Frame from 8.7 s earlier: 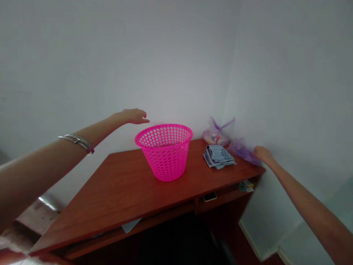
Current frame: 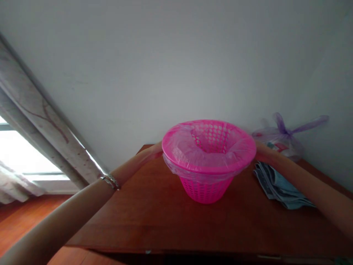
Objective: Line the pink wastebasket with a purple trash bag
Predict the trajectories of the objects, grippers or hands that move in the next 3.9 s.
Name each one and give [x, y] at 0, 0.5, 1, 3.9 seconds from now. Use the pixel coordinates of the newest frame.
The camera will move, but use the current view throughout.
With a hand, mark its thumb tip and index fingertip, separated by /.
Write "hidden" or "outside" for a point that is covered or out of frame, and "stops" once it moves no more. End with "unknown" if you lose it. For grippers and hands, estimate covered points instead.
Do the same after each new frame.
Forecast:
empty translucent purple trash bag: [208, 153] [208, 157] [207, 159] [203, 168]
left hand: [176, 143]/[177, 142] [168, 154]/[171, 148] [172, 160]/[174, 159] [173, 185]/[172, 176]
right hand: [237, 145]/[231, 142] [249, 155]/[247, 150] [242, 166]/[241, 164] [245, 182]/[242, 173]

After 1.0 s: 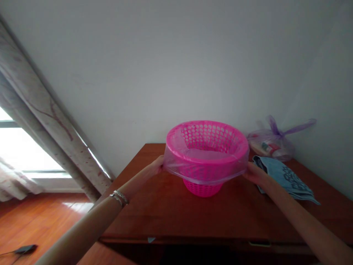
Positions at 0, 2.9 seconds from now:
empty translucent purple trash bag: [206, 157] [202, 165]
left hand: [174, 157]/[175, 156] [174, 180]/[173, 172]
right hand: [238, 163]/[237, 162] [240, 178]/[238, 170]

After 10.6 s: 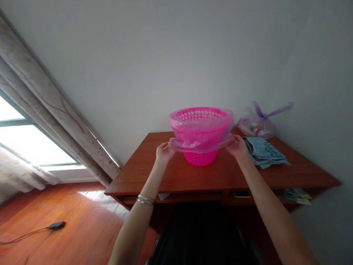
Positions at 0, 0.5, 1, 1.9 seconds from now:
empty translucent purple trash bag: [201, 132] [201, 132] [201, 131] [201, 123]

